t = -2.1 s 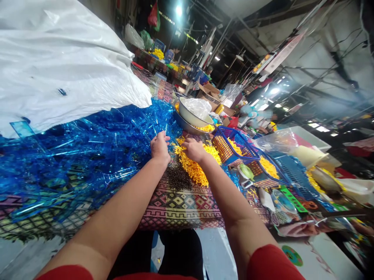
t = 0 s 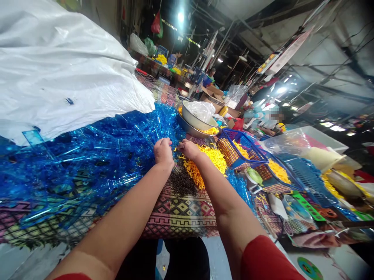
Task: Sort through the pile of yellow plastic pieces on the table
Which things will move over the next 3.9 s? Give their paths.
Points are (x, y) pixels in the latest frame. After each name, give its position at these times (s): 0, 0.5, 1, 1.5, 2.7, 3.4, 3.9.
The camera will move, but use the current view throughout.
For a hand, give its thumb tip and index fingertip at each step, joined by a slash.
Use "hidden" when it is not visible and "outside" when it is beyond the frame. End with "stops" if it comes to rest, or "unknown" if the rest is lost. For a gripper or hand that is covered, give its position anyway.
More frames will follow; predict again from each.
left hand: (168, 139)/(171, 140) (169, 139)/(171, 141) (169, 140)/(171, 141) (170, 140)/(171, 141) (178, 146)/(177, 144) (179, 147)/(178, 146) (180, 149)/(179, 148)
right hand: (181, 150)/(177, 150) (184, 150)/(179, 150) (184, 155)/(184, 157) (182, 157)/(182, 159) (186, 150)/(186, 142) (187, 152)/(187, 148) (205, 153)/(206, 155)

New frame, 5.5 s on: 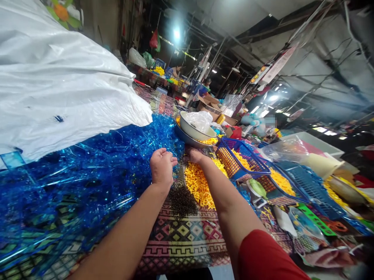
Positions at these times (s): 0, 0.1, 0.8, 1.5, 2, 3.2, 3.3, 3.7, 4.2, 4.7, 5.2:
handful of yellow plastic pieces: hidden hidden hidden (177, 173) (177, 174) (183, 183) (185, 182) (189, 183) (193, 175) (187, 183) (187, 184)
left hand: (172, 154)/(167, 149) (173, 155)/(168, 150) (179, 164)/(176, 158) (178, 164)/(176, 160) (178, 164)/(176, 161) (188, 175)/(188, 174) (190, 175)/(190, 174) (194, 173)/(195, 173) (196, 167)/(195, 165) (192, 173)/(191, 173) (193, 174)/(191, 175)
right hand: (184, 160)/(183, 154) (187, 160)/(186, 156) (210, 162)/(213, 164) (192, 157)/(191, 156) (190, 156)/(189, 156) (219, 236)/(217, 243) (217, 241)/(215, 252) (224, 224)/(219, 223) (216, 169)/(214, 166) (205, 169)/(203, 166) (216, 168)/(214, 167)

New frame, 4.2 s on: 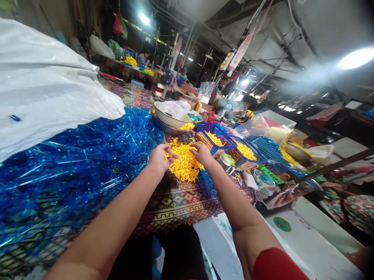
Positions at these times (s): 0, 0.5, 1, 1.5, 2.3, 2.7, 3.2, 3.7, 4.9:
handful of yellow plastic pieces: (168, 156) (164, 164) (165, 165) (167, 167) (172, 167) (172, 170) stops
left hand: (170, 148)/(169, 147) (168, 155)/(167, 155) (169, 156)/(167, 157) (171, 157)/(171, 158) (173, 156)/(175, 159) (176, 161)/(175, 162) (175, 164)/(173, 164) (174, 162)/(172, 161) (178, 162)/(176, 162)
right hand: (190, 150)/(189, 148) (183, 151)/(181, 149) (191, 148)/(189, 148) (193, 148)/(193, 145) (190, 150)/(190, 150) (194, 155)/(193, 155) (178, 142)/(179, 141) (168, 146)/(169, 145) (196, 148)/(197, 146)

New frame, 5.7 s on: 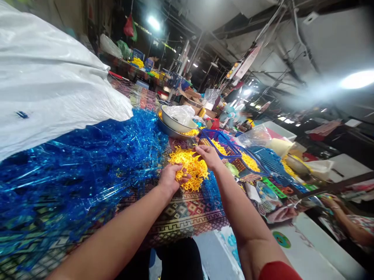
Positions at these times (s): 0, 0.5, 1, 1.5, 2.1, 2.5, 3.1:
handful of yellow plastic pieces: (180, 175) (183, 171) (177, 170) (177, 169) (172, 165) (175, 161) (191, 157)
left hand: (183, 167)/(181, 164) (187, 172)/(184, 166) (176, 161)/(180, 160) (176, 158)/(180, 160) (172, 156)/(174, 158) (171, 156)/(174, 158) (177, 158)/(180, 158)
right hand: (195, 149)/(193, 150) (188, 167)/(183, 159) (182, 170)/(180, 157) (175, 175)/(172, 163) (175, 168)/(169, 161) (175, 165)/(172, 159) (185, 161)/(187, 155)

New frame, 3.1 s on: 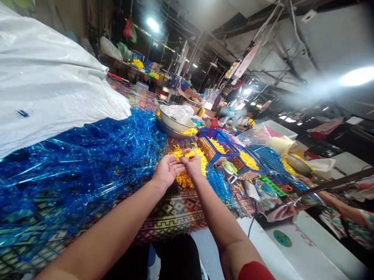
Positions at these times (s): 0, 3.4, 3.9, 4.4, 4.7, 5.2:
left hand: (174, 156)/(177, 156) (178, 163)/(180, 166) (180, 164)/(181, 166) (175, 160)/(177, 162) (171, 159)/(172, 161) (176, 163)/(177, 165)

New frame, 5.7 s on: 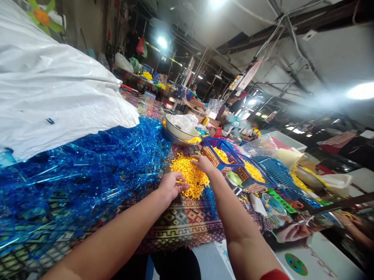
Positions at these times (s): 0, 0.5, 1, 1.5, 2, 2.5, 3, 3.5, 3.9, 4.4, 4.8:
right hand: (193, 161)/(191, 157) (200, 165)/(195, 166) (199, 166)/(200, 163) (195, 164)/(195, 163) (193, 168)/(191, 166) (200, 163)/(201, 163) (200, 164)/(204, 163) (201, 163)/(205, 162) (203, 163)/(206, 162) (202, 165)/(204, 160) (202, 163)/(203, 159)

